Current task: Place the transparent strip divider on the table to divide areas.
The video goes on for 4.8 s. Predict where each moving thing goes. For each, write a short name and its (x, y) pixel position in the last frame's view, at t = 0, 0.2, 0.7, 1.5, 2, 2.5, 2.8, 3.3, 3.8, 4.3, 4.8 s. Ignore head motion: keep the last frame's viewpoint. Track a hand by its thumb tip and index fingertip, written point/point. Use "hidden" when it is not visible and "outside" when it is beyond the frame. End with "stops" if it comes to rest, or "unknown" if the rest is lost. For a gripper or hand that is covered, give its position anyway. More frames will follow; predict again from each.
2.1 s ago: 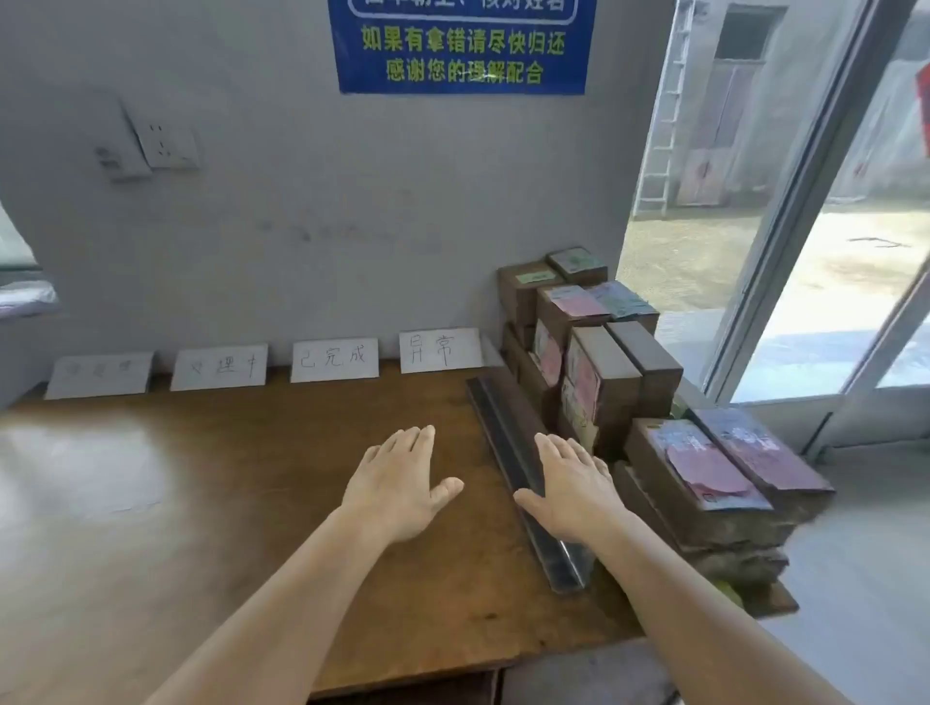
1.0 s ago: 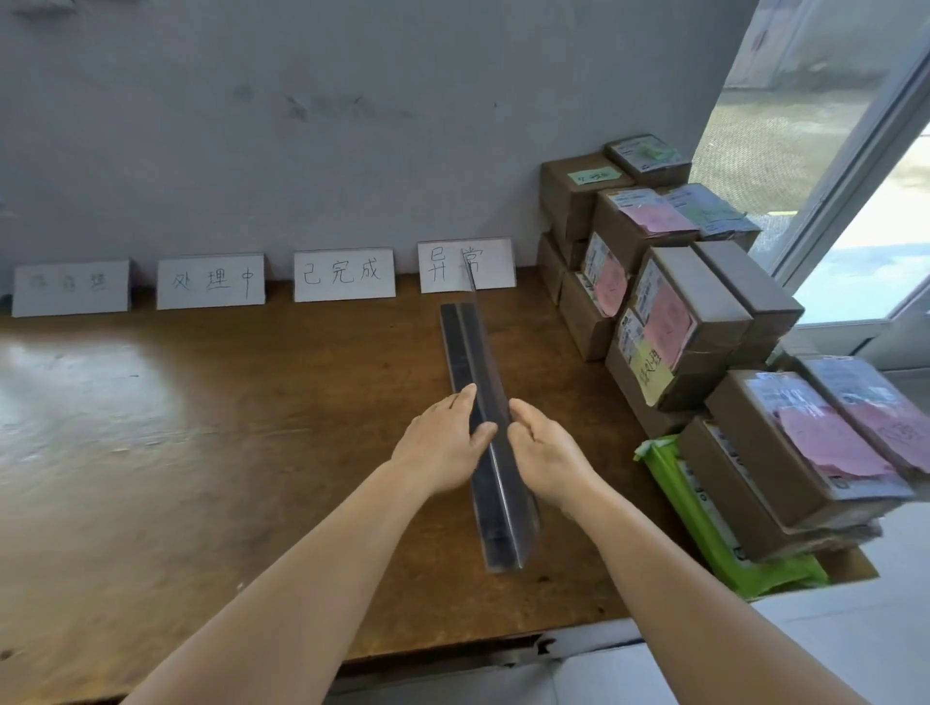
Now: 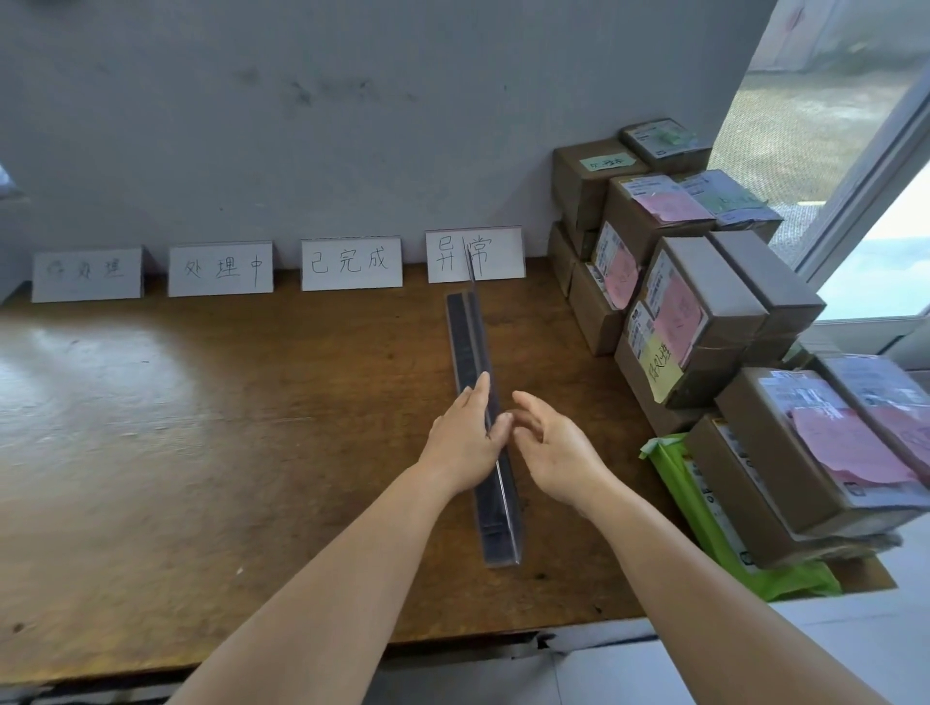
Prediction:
clear divider with black strip: hidden hidden hidden (513, 417) (520, 426) (555, 405) (559, 389) (556, 383) (556, 382) (541, 367) (541, 367)
clear divider with black strip: (482, 422) (483, 421) (483, 423) (472, 416) (468, 425) (463, 422) (464, 422) (464, 422) (463, 421) (462, 424) (454, 426)
left hand: (509, 411)/(484, 366) (508, 411)/(483, 367) (501, 413)/(476, 362) (487, 407)/(465, 351) (481, 405)/(452, 357) (483, 404)/(459, 357) (477, 398)/(458, 364) (478, 395)/(459, 362) (479, 397)/(462, 365) (485, 401)/(468, 371) (467, 403)/(454, 374)
right hand: (515, 427)/(516, 386) (513, 430)/(515, 386) (507, 433)/(510, 381) (529, 429)/(525, 383) (547, 424)/(542, 375) (590, 405)/(589, 355) (600, 391)/(597, 338) (588, 383)/(592, 332) (568, 387)/(594, 334) (529, 380)/(556, 325) (479, 402)/(487, 365)

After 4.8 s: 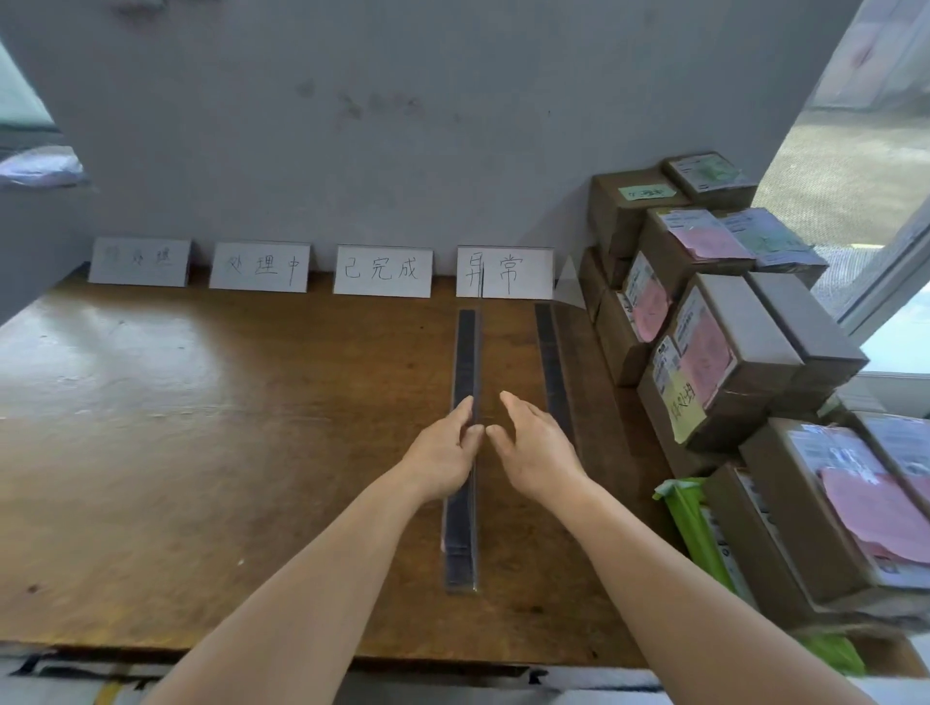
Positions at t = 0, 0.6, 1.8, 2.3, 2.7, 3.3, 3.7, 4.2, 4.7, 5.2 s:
clear divider with black strip: hidden hidden (433, 429) (442, 406) (444, 404) (442, 404) stops
clear divider with black strip: (464, 443) (464, 442) (324, 432) (323, 423) (322, 424) (323, 423) (324, 425) (326, 427) (327, 425) (312, 423)
left hand: (479, 422)/(469, 391) (474, 424)/(464, 388) (325, 404)/(316, 362) (340, 401)/(330, 357) (337, 403)/(332, 361) (342, 404)/(335, 361) (343, 407)/(337, 365) (345, 406)/(339, 365) (339, 408)/(338, 372) (304, 408)/(320, 378)
right hand: (491, 422)/(503, 386) (484, 420)/(493, 387) (442, 414)/(449, 360) (449, 383)/(455, 339) (451, 386)/(461, 344) (440, 394)/(462, 347) (422, 397)/(459, 348) (355, 394)/(374, 358) (353, 389)/(363, 368) (328, 408)/(340, 359)

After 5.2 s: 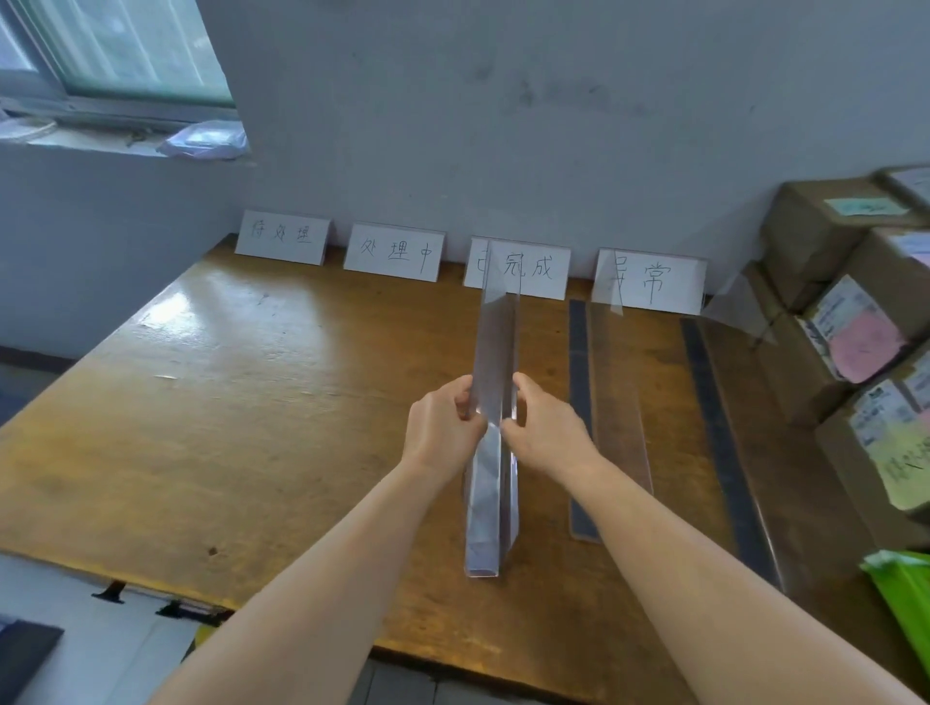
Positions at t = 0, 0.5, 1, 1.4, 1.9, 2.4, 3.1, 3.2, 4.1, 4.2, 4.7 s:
clear divider with black strip: (509, 422) (437, 429) (414, 407) (424, 395) (424, 391) (425, 380) stops
clear divider with black strip: hidden hidden hidden hidden hidden hidden hidden (326, 397) (210, 404) (208, 400) (247, 368)
clear divider with black strip: (487, 429) (363, 422) (293, 412) (295, 406) (291, 406) (290, 407) (290, 407) (288, 410) (121, 376) (119, 370) (124, 356)
left hand: (481, 412)/(496, 382) (354, 408)/(367, 405) (307, 396)/(317, 358) (315, 392)/(315, 349) (306, 386)/(309, 347) (305, 380)/(306, 358) (304, 379)/(301, 359) (303, 382)/(304, 360) (114, 362)/(141, 334) (111, 356)/(133, 323) (130, 342)/(143, 305)
right hand: (501, 414)/(512, 363) (437, 414)/(450, 367) (417, 389)/(431, 348) (425, 374)/(439, 335) (408, 373)/(437, 333) (354, 361)/(390, 322) (309, 368)/(335, 342) (314, 368)/(336, 343) (207, 368)/(224, 330) (208, 361)/(223, 323) (248, 326)/(263, 296)

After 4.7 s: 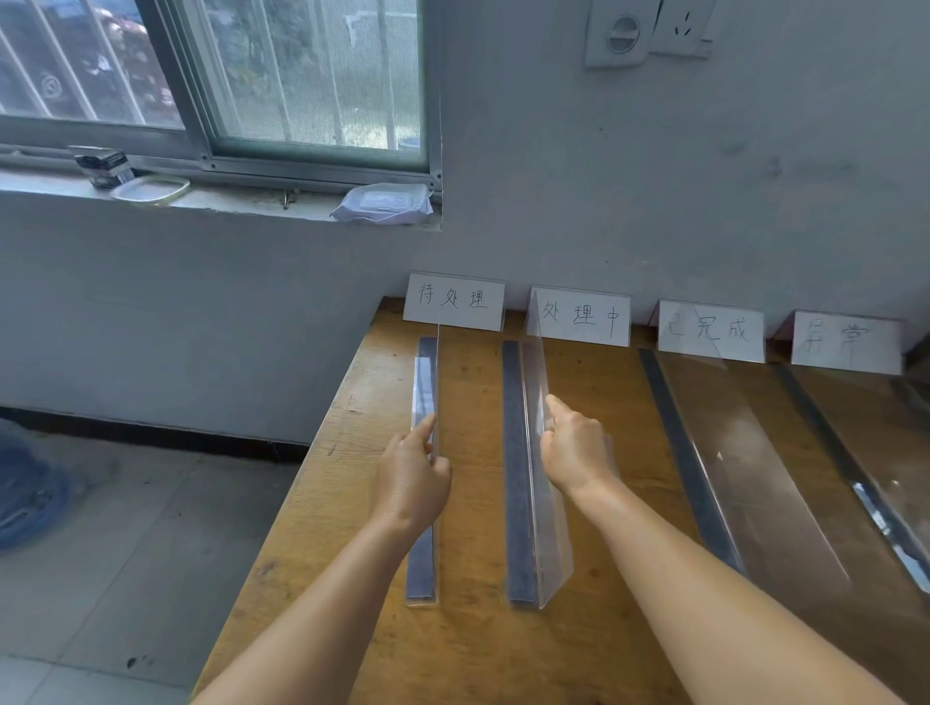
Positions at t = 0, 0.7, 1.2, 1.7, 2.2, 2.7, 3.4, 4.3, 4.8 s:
clear divider with black strip: (530, 465) (534, 454) (528, 430) stops
clear divider with black strip: (424, 465) (424, 459) (422, 447) (334, 366) (224, 310) (327, 407) (340, 431) (348, 432) (351, 434)
left hand: (433, 450)/(430, 404) (441, 445)/(435, 405) (403, 434)/(411, 424) (274, 401)/(300, 397) (189, 314)/(186, 262) (295, 350)/(296, 317) (358, 397)/(367, 374) (365, 392)/(377, 376) (362, 390)/(364, 358)
right hand: (555, 423)/(553, 386) (534, 419)/(552, 387) (489, 404)/(491, 363) (389, 330)/(359, 298) (323, 284)/(326, 292) (364, 345)/(358, 357) (359, 389)/(337, 390) (362, 373)/(340, 380) (373, 378)/(379, 385)

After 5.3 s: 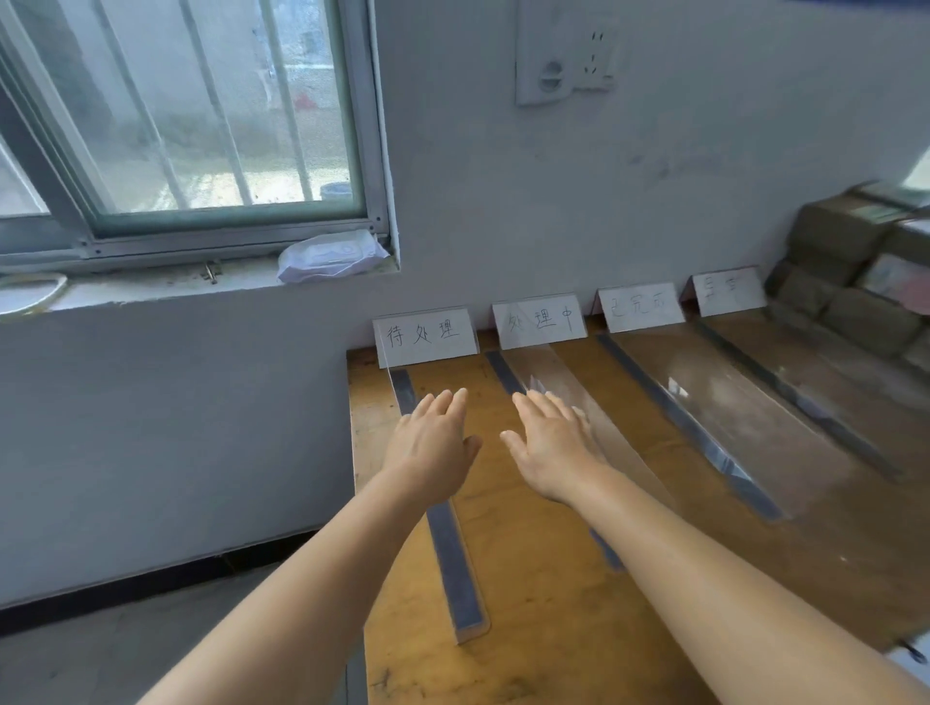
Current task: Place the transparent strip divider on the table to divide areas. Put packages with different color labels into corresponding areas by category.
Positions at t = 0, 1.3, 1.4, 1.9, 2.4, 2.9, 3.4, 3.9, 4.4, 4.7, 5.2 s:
left hand: (479, 426)/(462, 376) outside outside outside outside outside outside outside outside outside outside
right hand: (502, 422)/(517, 384) outside outside outside outside outside outside outside outside outside outside

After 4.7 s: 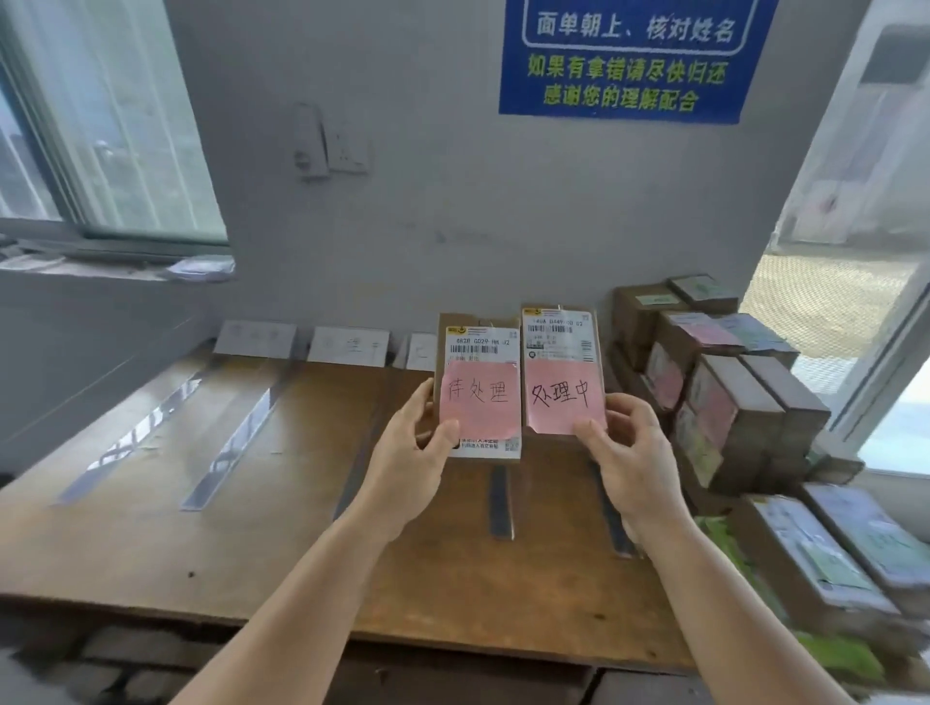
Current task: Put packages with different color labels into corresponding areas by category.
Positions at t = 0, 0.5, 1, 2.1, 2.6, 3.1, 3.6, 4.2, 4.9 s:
cardboard box with pink 待处理 note: (480, 388) (288, 379) (221, 329) (208, 349) (230, 383) (219, 375) stops
cardboard box with pink 处理中 note: (562, 371) (368, 360) (288, 317) (304, 344) (316, 374) (312, 366) stops
left hand: (454, 419)/(438, 373) (240, 407)/(233, 367) (178, 338)/(175, 317) (168, 341)/(168, 332) (197, 370)/(197, 362) (220, 382)/(226, 355) (219, 375)/(222, 343) (265, 354)/(274, 314) (371, 469)/(391, 411)
right hand: (573, 416)/(597, 398) (369, 394)/(399, 375) (284, 335)/(307, 326) (296, 350)/(318, 345) (312, 377)/(332, 373) (293, 382)/(305, 359) (288, 384)/(309, 353) (289, 375)/(321, 338) (399, 495)/(452, 447)

